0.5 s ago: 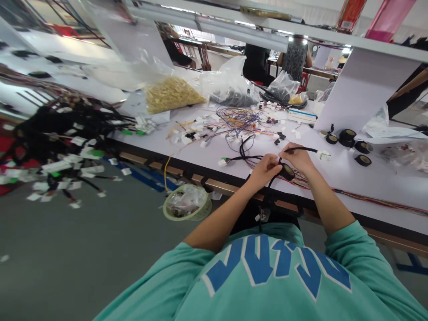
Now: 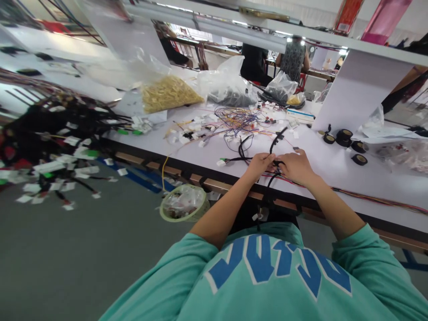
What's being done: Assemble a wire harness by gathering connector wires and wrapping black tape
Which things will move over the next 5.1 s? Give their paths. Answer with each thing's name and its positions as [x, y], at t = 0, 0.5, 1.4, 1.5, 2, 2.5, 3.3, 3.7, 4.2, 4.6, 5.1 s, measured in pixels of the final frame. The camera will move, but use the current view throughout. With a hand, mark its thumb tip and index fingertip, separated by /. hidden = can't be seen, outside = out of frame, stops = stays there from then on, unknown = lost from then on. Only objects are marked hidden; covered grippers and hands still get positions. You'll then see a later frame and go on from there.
multicolored wire harness with white connectors: [278, 171] [275, 171] [277, 173] [280, 177] [275, 172] [261, 173] [262, 171] [258, 170] [256, 170] [265, 169] [272, 169]
left hand: [275, 156]/[276, 163] [274, 167]/[274, 170] [276, 169]/[273, 175] [277, 170]/[273, 177] [272, 164]/[262, 169] [225, 152]/[223, 154] [234, 159]/[236, 159] [232, 159]/[235, 158] [230, 150]/[232, 151] [209, 153]/[199, 152] [212, 153]/[211, 156]
right hand: [281, 165]/[277, 162] [278, 165]/[277, 164] [283, 155]/[284, 158] [291, 148]/[294, 154] [298, 161]/[293, 158] [275, 165]/[270, 165] [271, 149]/[268, 141] [241, 157]/[240, 158] [240, 155]/[241, 150] [255, 136]/[260, 136] [253, 139]/[251, 136]

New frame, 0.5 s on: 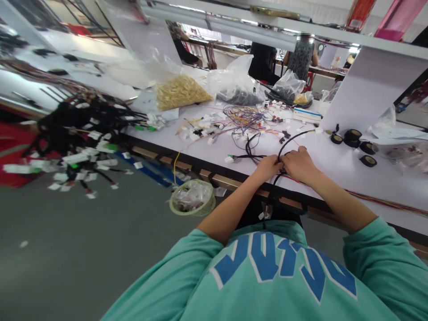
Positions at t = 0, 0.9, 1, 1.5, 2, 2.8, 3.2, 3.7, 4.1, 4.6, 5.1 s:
multicolored wire harness with white connectors: [281, 169] [283, 172] [285, 176] [281, 170] [267, 171] [268, 169] [264, 168] [263, 167] [271, 167] [278, 167] [280, 166]
left hand: [280, 166]/[280, 169] [281, 168]/[278, 173] [282, 168]/[279, 175] [278, 162]/[268, 167] [233, 149]/[231, 151] [241, 156]/[243, 156] [239, 156]/[242, 155] [238, 147]/[239, 149] [218, 149]/[209, 148] [221, 150]/[219, 152] [277, 134]/[278, 141]
right hand: [284, 164]/[283, 163] [289, 154]/[290, 157] [297, 147]/[300, 153] [304, 160]/[299, 157] [281, 163]/[276, 163] [277, 147]/[274, 140] [248, 154]/[247, 155] [247, 152]/[248, 148] [262, 134]/[267, 135] [260, 137]/[258, 134] [272, 128]/[274, 126]

